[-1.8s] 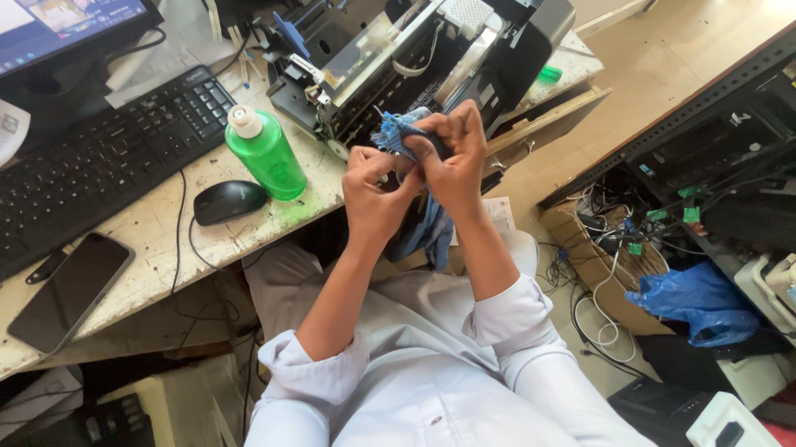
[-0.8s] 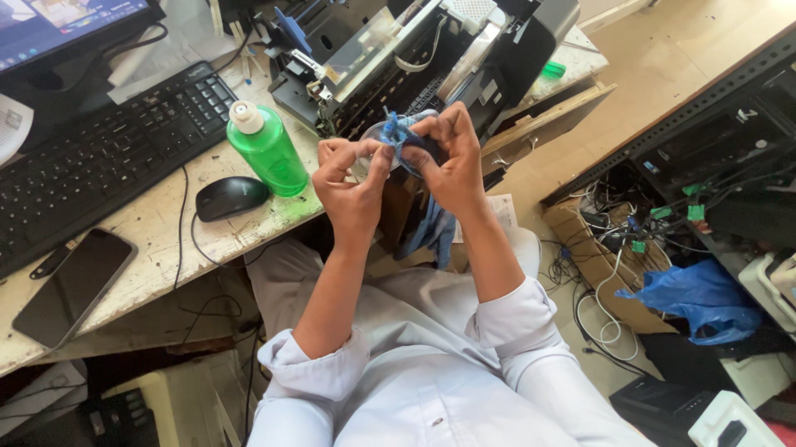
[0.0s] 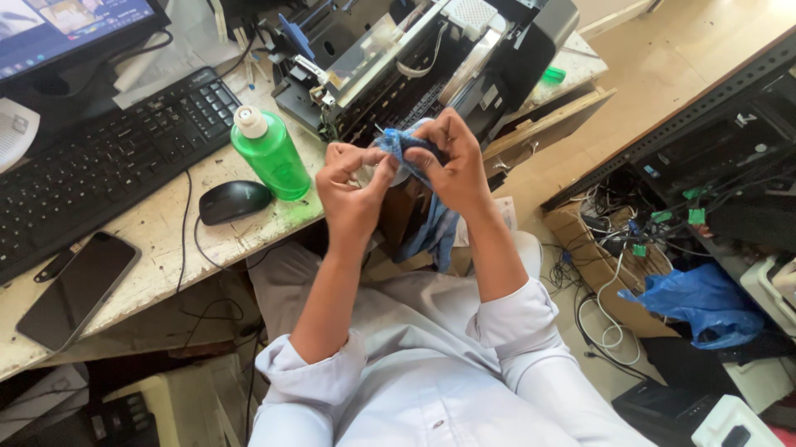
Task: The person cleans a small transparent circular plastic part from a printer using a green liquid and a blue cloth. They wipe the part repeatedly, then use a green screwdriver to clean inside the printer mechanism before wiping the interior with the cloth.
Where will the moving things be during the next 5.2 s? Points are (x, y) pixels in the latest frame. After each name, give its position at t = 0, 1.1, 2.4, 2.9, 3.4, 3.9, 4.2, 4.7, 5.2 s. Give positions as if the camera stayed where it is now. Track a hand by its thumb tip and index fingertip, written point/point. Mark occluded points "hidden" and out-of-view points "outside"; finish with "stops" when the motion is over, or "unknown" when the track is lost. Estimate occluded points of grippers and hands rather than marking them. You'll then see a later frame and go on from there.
clear plastic disc: (389, 160) (388, 158) (380, 156) (371, 153) (382, 141) (383, 160) (391, 147) (381, 122) (396, 128)
blue cloth: (423, 186) (424, 188) (411, 182) (406, 171) (431, 174) (427, 202) (425, 187) (422, 195) (423, 188)
left hand: (392, 161)/(389, 159) (394, 159)/(388, 158) (388, 156)/(377, 156) (381, 153)/(375, 156) (381, 139)/(380, 142) (392, 162)/(381, 161) (399, 146)/(393, 147) (386, 124)/(385, 121) (407, 130)/(402, 132)
right hand: (407, 149)/(439, 147) (406, 153)/(439, 150) (402, 154)/(431, 154) (396, 156)/(427, 149) (447, 114)/(455, 108) (408, 154)/(428, 136) (410, 144)/(435, 133) (418, 141)/(435, 133) (426, 131)/(422, 124)

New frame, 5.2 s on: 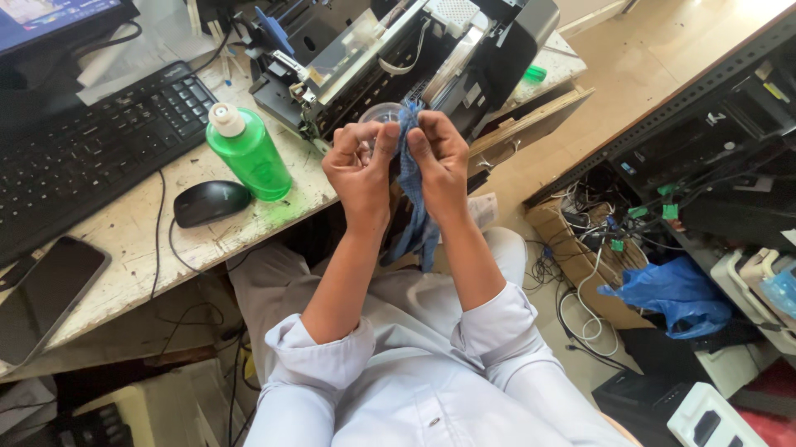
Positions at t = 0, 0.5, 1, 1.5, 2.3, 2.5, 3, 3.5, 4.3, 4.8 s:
clear plastic disc: (384, 125) (385, 172) (382, 155) (380, 152) (367, 152) (365, 136) (391, 156) (405, 131) (387, 147) (377, 152)
blue cloth: (412, 186) (418, 234) (426, 226) (411, 214) (424, 222) (422, 217) (417, 222) (420, 222) (421, 192) (419, 193)
left hand: (396, 128)/(390, 130) (392, 171)/(383, 162) (379, 157)/(373, 151) (388, 152)/(382, 155) (374, 150)/(372, 150) (368, 137)/(364, 136) (396, 162)/(392, 159) (405, 140)/(405, 138) (393, 157)/(383, 151) (385, 155)/(379, 154)
right hand: (415, 129)/(411, 122) (387, 141)/(395, 147) (387, 152)/(401, 147) (392, 146)/(402, 150) (381, 164)/(403, 160) (396, 149)/(401, 157) (427, 130)/(408, 149) (424, 140)/(404, 132) (417, 147)/(411, 134) (424, 145)/(429, 124)

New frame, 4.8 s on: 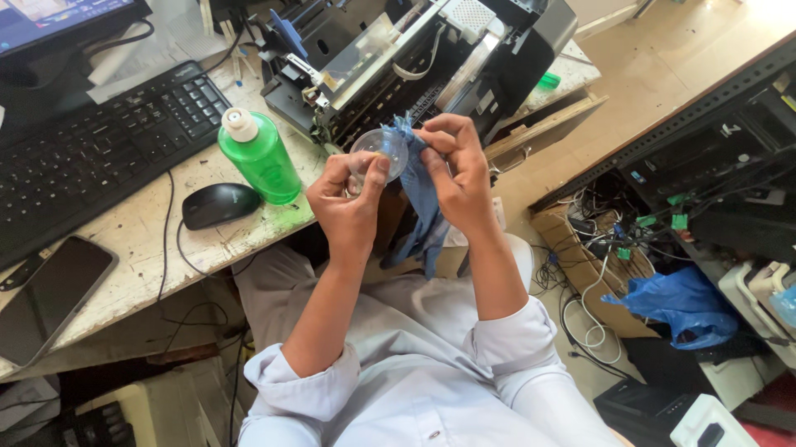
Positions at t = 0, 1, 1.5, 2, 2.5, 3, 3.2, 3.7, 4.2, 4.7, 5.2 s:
clear plastic disc: (378, 156) (392, 187) (370, 250) (368, 259) (371, 253) (372, 252) (373, 262) (375, 283) (381, 285) (383, 278) (381, 274)
blue cloth: (420, 199) (411, 228) (393, 265) (387, 276) (387, 280) (389, 277) (390, 283) (397, 299) (400, 295) (399, 290) (398, 288)
left hand: (386, 160)/(380, 159) (402, 192)/(393, 192) (374, 255)/(375, 248) (370, 259)/(370, 250) (376, 252)/(367, 248) (377, 248)/(373, 244) (378, 255)/(369, 248) (382, 288)/(377, 276) (373, 285)/(370, 277) (377, 277)/(370, 271) (385, 272)/(378, 260)
right hand: (426, 150)/(431, 128) (412, 199)/(422, 162) (387, 241)/(384, 227) (377, 247)/(387, 239) (386, 245)/(394, 240) (381, 238)/(392, 236) (380, 245)/(393, 243) (384, 266)/(399, 260) (387, 273)/(400, 263) (386, 268)/(400, 258) (386, 259)/(400, 255)

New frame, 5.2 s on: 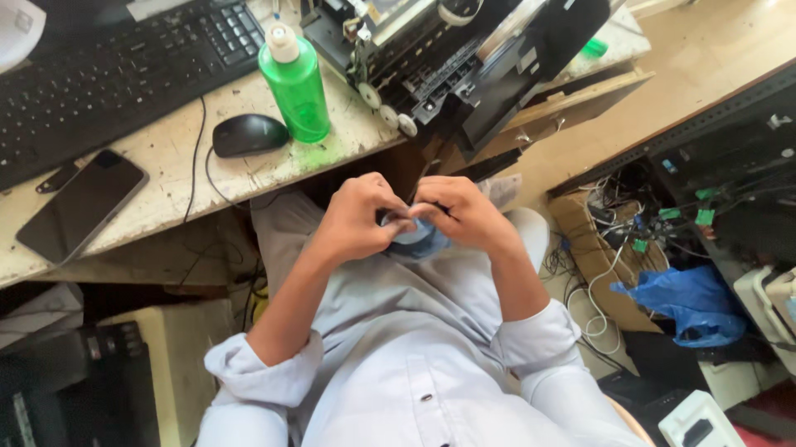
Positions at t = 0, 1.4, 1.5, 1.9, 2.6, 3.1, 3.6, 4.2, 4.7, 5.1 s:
clear plastic disc: (403, 227) (396, 177) (397, 174) (404, 172) (410, 190) (399, 179) (418, 203) (420, 205) (418, 213) (418, 215)
blue cloth: (419, 242) (435, 211) (450, 206) (440, 216) (434, 212) (443, 216) (465, 223) (452, 221) (470, 223) (454, 222)
left hand: (407, 226)/(403, 214) (398, 174)/(398, 174) (394, 172)/(396, 173) (404, 173)/(407, 175) (416, 189)/(410, 187) (403, 180)/(398, 178) (408, 201)/(418, 206) (409, 203)/(420, 210) (404, 210)/(412, 216) (400, 215)/(412, 216)
right hand: (411, 212)/(426, 210) (449, 155)/(456, 152) (474, 142)/(482, 137) (454, 176)/(455, 164) (436, 176)/(439, 170) (458, 170)/(467, 165) (478, 211)/(488, 194) (446, 226)/(457, 219) (489, 208)/(498, 194) (459, 221)/(463, 206)

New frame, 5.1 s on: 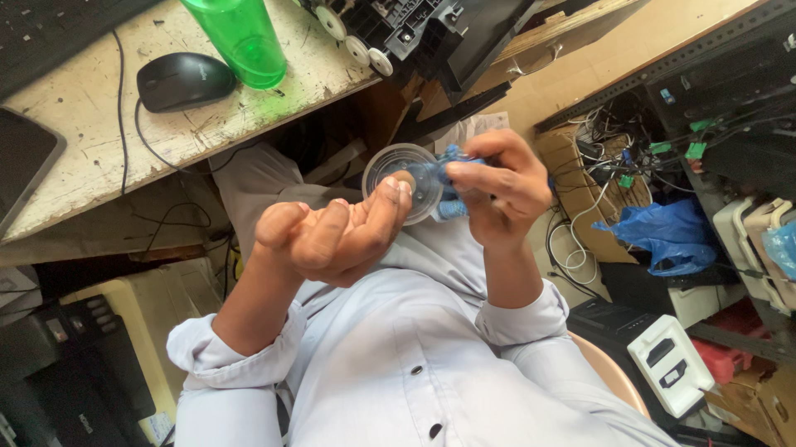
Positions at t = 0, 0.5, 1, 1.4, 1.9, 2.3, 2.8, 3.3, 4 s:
clear plastic disc: (403, 184) (398, 206) (305, 141) (238, 121) (189, 99) (199, 98) stops
blue cloth: (445, 184) (440, 180) (427, 176) (394, 155) (375, 152) (371, 147) (372, 159) (380, 157) (410, 136)
green bottle with white cap: (238, 30) (238, 30) (238, 30) (238, 30) (238, 30) (238, 30) (238, 30) (238, 30) (340, 100)
black computer mouse: (185, 82) (185, 82) (185, 82) (185, 82) (144, 50) (143, 58) stops
left hand: (379, 180)/(394, 181) (395, 206)/(408, 204) (303, 138)/(298, 139) (257, 116)/(255, 105) (195, 123)/(204, 82) (355, 142)/(349, 136) (358, 134)/(353, 129) (368, 134)/(359, 124) (328, 149)/(319, 54)
right hand: (451, 182)/(456, 164) (440, 200)/(431, 200) (457, 125)/(468, 108) (397, 117)/(406, 77) (376, 124)/(382, 89) (368, 121)/(375, 87) (391, 132)/(409, 119) (375, 129)/(383, 118) (434, 77)/(432, 74)

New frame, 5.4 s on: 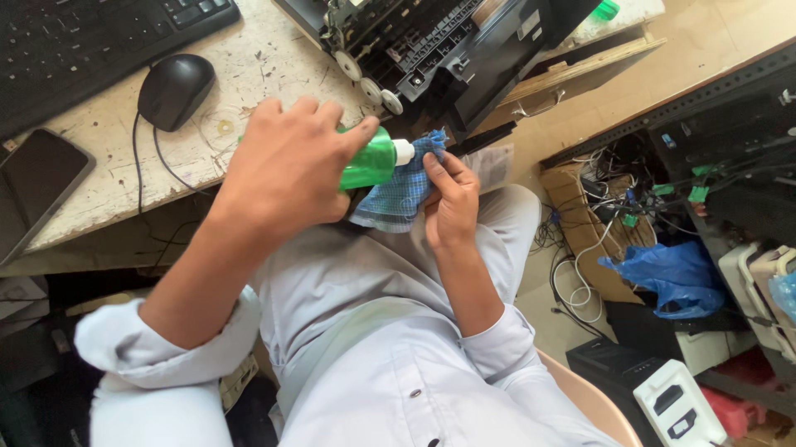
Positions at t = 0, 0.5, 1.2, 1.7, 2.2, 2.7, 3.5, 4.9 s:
blue cloth: (400, 192) (416, 189) (393, 184) (347, 142) (341, 107) (332, 98) (330, 100) (370, 152)
green bottle with white cap: (362, 159) (367, 164) (214, 33) (220, 23) stops
left hand: (332, 191)/(370, 121) (349, 195)/(376, 123) (264, 55)/outside (265, 76)/(189, 48) (333, 76)/(338, 76) (323, 47)/(328, 55) (324, 45)/(325, 51) (363, 87)/(364, 90)
right hand: (430, 158)/(422, 151) (445, 156)/(438, 150) (420, 146)/(434, 134) (360, 98)/(366, 70) (341, 54)/(349, 41) (328, 49)/(332, 39) (326, 41)/(336, 46) (387, 107)/(385, 81)

